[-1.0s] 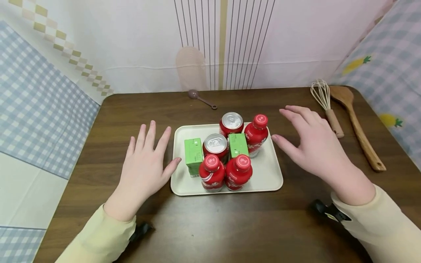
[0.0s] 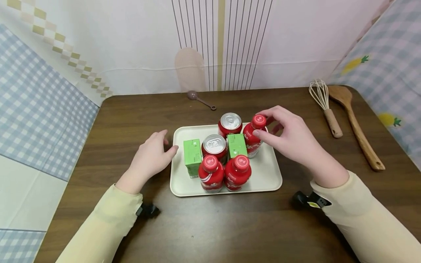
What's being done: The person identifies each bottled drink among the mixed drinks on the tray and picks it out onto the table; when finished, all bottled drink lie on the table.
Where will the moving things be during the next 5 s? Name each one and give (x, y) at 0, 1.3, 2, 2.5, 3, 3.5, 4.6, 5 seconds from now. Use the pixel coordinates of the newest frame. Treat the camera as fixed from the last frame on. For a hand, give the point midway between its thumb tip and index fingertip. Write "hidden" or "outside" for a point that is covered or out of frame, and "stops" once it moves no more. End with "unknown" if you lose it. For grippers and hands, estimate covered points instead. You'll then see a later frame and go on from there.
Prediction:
red drink bottle: (254, 136) (254, 136) (255, 136) (256, 136) (274, 122) (291, 114) (301, 112) (301, 112)
right hand: (258, 126) (255, 125) (256, 126) (258, 125) (280, 108) (299, 98) (307, 98) (308, 99)

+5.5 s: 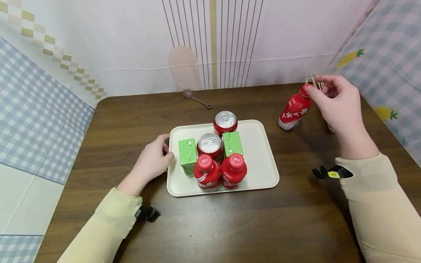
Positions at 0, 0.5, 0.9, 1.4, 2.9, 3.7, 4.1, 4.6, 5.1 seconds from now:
right hand: (311, 84) (298, 93) (277, 112) (247, 148) (233, 166) (238, 164) stops

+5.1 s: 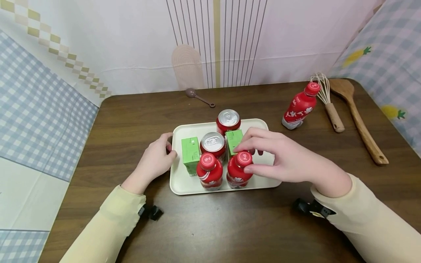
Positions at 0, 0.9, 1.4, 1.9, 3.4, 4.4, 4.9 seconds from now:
red drink bottle: (239, 170) (239, 170) (240, 170) (240, 169) (263, 157) (310, 130) (311, 129)
right hand: (242, 164) (241, 165) (240, 166) (239, 166) (267, 152) (321, 123) (322, 121)

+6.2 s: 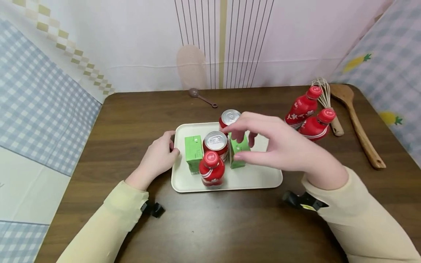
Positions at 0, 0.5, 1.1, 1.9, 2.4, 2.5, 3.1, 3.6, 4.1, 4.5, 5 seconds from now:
right hand: (232, 146) (213, 161) (210, 166) (216, 166) (210, 163) (211, 164) (210, 162) (213, 165) stops

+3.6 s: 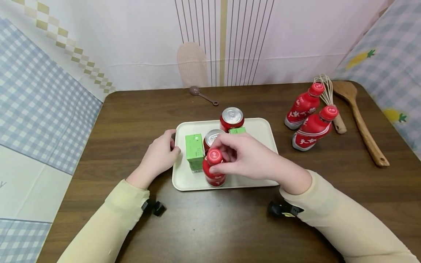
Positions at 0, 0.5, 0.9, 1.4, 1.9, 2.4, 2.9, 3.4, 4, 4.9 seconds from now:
red drink bottle: (214, 168) (215, 168) (215, 168) (216, 168) (216, 168) (216, 168) (216, 169) (220, 172) (229, 191) (309, 167)
right hand: (214, 164) (215, 164) (217, 163) (216, 165) (219, 166) (216, 166) (214, 167) (216, 169) (230, 186) (321, 159)

